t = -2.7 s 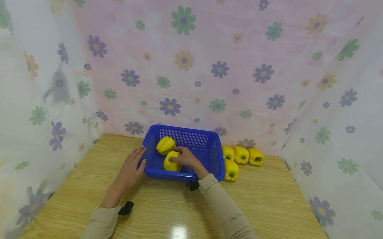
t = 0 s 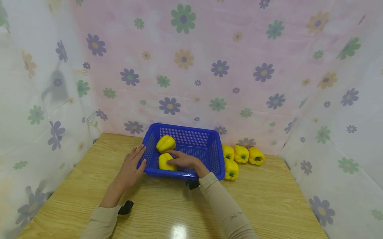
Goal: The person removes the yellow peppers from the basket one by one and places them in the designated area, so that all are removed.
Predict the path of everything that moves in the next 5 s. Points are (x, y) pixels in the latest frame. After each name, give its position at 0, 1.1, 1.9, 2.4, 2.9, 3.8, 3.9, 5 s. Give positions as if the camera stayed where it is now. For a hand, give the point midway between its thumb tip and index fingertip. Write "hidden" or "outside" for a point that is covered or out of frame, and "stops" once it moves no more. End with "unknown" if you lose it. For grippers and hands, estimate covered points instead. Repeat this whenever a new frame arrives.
yellow bell pepper: (168, 162) (172, 160) (178, 154) (185, 159) (198, 167) (228, 198) (231, 200) (256, 187)
right hand: (168, 158) (173, 155) (183, 147) (191, 152) (207, 161) (236, 190) (240, 191) (264, 180)

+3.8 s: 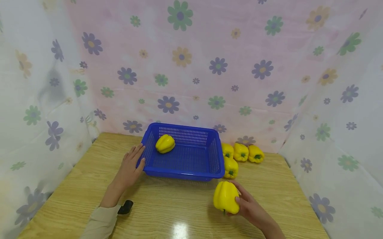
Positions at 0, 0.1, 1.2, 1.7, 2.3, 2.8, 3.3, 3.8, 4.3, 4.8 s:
yellow bell pepper: (227, 197) (230, 199) (255, 185) (254, 173) (250, 170) (246, 169) stops
right hand: (235, 188) (240, 190) (264, 178) (263, 169) (258, 165) (253, 163) (252, 162) (252, 163) (253, 162) (254, 159)

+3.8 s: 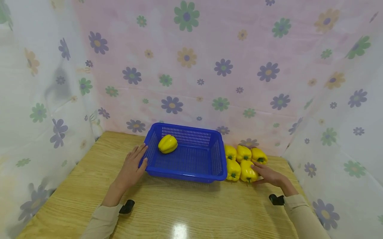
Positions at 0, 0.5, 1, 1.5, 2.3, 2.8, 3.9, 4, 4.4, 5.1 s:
yellow bell pepper: (168, 144) (168, 144) (168, 144) (168, 144) (168, 144) (168, 144) (166, 146) (166, 146) (167, 147) (170, 154)
right hand: (255, 165) (256, 165) (258, 162) (243, 158) (201, 151) (186, 145) (167, 140) (167, 140) (170, 142) (173, 149)

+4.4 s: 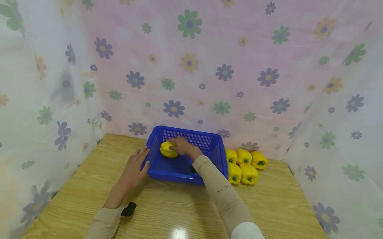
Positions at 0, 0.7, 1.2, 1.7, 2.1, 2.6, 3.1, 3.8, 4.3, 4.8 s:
yellow bell pepper: (169, 149) (172, 157) (177, 158) (180, 158) (182, 157) (187, 156) (188, 146) (194, 153) (201, 160) (210, 171)
right hand: (171, 145) (174, 152) (178, 154) (179, 153) (181, 152) (187, 149) (191, 140) (201, 146) (210, 152) (220, 163)

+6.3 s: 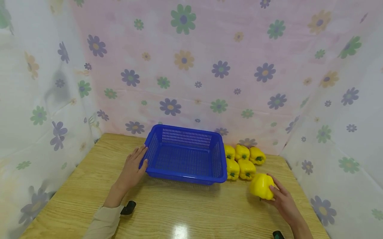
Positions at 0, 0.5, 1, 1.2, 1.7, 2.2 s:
yellow bell pepper: (262, 187) (268, 180) (266, 174) (266, 172) (264, 171) (263, 171)
right hand: (274, 179) (278, 173) (274, 168) (272, 166) stops

